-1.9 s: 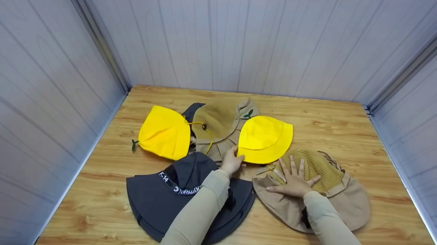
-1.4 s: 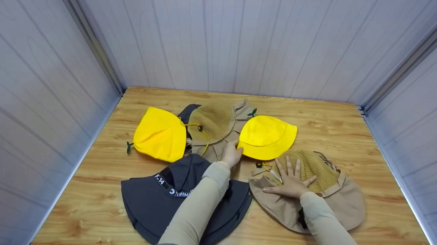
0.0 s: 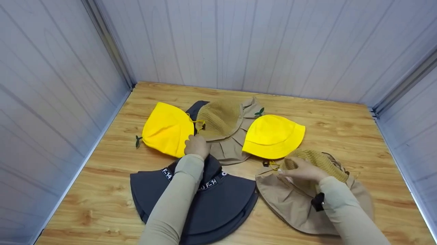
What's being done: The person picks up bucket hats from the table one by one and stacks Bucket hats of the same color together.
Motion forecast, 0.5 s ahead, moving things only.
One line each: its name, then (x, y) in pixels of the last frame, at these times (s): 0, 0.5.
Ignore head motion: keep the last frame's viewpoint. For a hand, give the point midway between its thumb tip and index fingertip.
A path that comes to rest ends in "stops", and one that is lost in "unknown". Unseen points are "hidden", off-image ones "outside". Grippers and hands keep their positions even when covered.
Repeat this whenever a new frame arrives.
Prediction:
right hand: (278, 164) (264, 145)

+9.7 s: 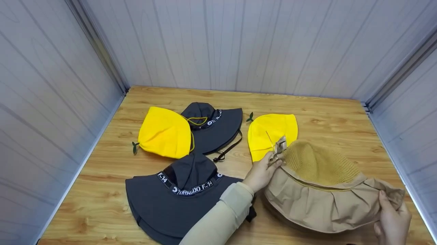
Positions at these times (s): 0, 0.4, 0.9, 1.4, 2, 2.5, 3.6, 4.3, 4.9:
yellow bucket hat with sprout: (272, 133) (272, 133) (272, 133) (272, 133) (272, 133) (272, 133) (272, 133) (272, 136) (262, 137)
tan bucket hat with woven crown: (323, 184) (319, 183) (310, 186) (315, 187) stops
left hand: (280, 156) (275, 160) (265, 166) (268, 159) (283, 178) unknown
right hand: (378, 187) (371, 186) (355, 193) (372, 186) (301, 169) (297, 172) unknown

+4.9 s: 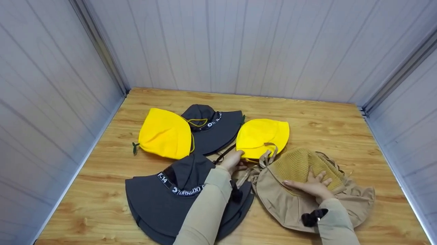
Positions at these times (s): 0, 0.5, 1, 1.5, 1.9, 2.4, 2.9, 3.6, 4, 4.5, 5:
yellow bucket hat with sprout: (262, 137) (261, 137) (261, 138) (262, 139) (258, 136) (252, 138) stops
left hand: (243, 152) (241, 151) (238, 150) (241, 145) (234, 140) (225, 143) (218, 141) (165, 135) (156, 148) (167, 143) (156, 139)
right hand: (298, 171) (296, 141) (279, 145) (280, 150) stops

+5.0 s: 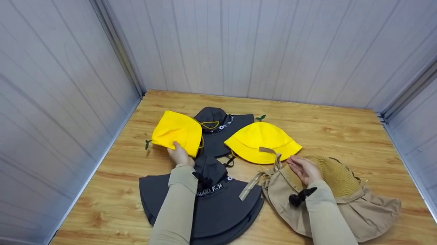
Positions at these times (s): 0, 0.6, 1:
left hand: (170, 140) (184, 130) unknown

